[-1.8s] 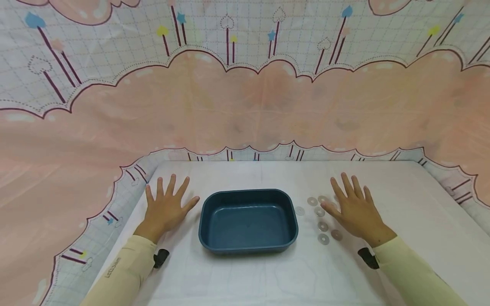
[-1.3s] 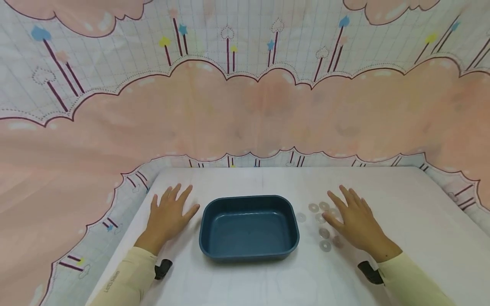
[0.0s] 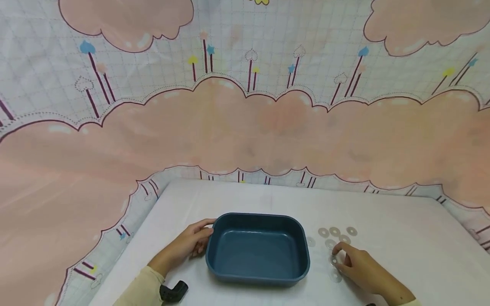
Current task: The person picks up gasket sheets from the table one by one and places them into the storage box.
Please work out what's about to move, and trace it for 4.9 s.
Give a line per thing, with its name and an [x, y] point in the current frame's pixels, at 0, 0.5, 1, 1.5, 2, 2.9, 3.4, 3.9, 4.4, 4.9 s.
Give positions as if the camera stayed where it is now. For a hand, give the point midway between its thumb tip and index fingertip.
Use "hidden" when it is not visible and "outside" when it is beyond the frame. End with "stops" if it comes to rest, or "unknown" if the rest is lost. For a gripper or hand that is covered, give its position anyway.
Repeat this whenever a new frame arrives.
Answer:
silver metal washer gasket: [335, 260] [335, 260] [335, 257] [333, 256] [333, 257] [332, 257] [314, 239] [293, 236] [284, 241] [274, 231]
right hand: [329, 261] [329, 258] [329, 257] [328, 256] [328, 255] [328, 253] [308, 237] [288, 236] [279, 240] [268, 230]

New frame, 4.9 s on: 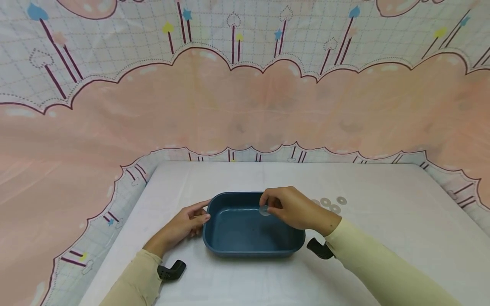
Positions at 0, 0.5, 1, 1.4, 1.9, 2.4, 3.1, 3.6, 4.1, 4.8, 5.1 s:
silver metal washer gasket: [265, 210] [248, 207] [237, 211] [233, 221] [230, 225] stops
right hand: [258, 209] [243, 204] [231, 209] [226, 217] [224, 222] [225, 220] [251, 205] [278, 196] [290, 197] [296, 208] [297, 210]

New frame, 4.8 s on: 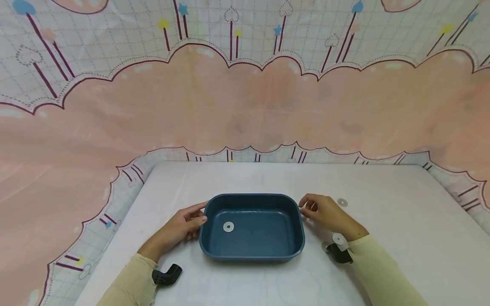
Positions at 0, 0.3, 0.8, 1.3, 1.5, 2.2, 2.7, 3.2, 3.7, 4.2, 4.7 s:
silver metal washer gasket: [304, 217] [304, 217] [304, 217] [305, 216] [305, 217] [306, 221] [305, 220] [306, 219] [307, 215] [307, 202] [289, 196]
right hand: [295, 209] [297, 212] [297, 215] [298, 217] [299, 220] [300, 222] [300, 222] [298, 219] [301, 215] [301, 204] [284, 197]

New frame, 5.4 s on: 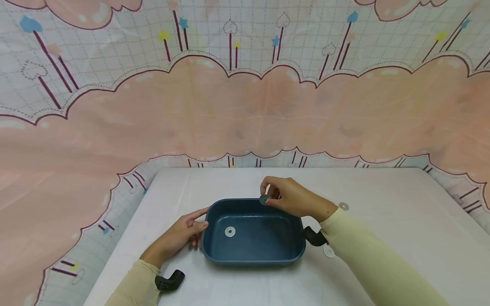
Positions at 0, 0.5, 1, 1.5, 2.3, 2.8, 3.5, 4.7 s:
silver metal washer gasket: [264, 200] [254, 204] [248, 208] [244, 215] [244, 226] stops
right hand: [259, 200] [248, 204] [242, 208] [238, 215] [237, 226] [239, 227] [238, 226] [268, 213]

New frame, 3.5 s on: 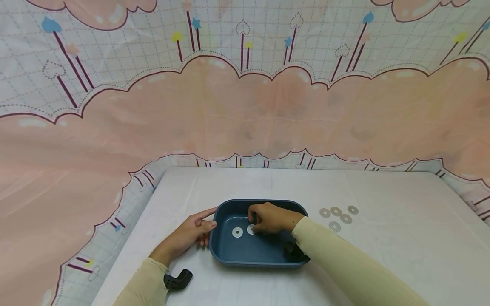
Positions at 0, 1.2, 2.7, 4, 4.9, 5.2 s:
right hand: [246, 227] [277, 215] [328, 225] [329, 228] [325, 226] [324, 226]

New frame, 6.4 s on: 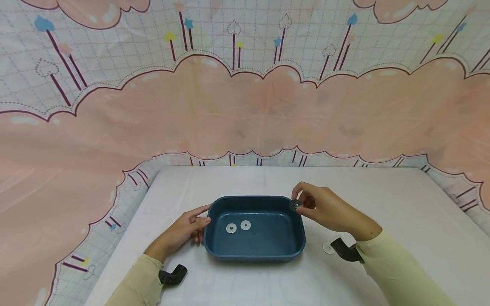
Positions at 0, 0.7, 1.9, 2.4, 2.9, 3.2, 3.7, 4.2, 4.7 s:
silver metal washer gasket: [296, 205] [262, 205] [241, 219] [234, 229] [230, 235] [231, 238] stops
right hand: [290, 207] [255, 208] [234, 220] [229, 228] [225, 234] [226, 237] [224, 238] [223, 237] [235, 229]

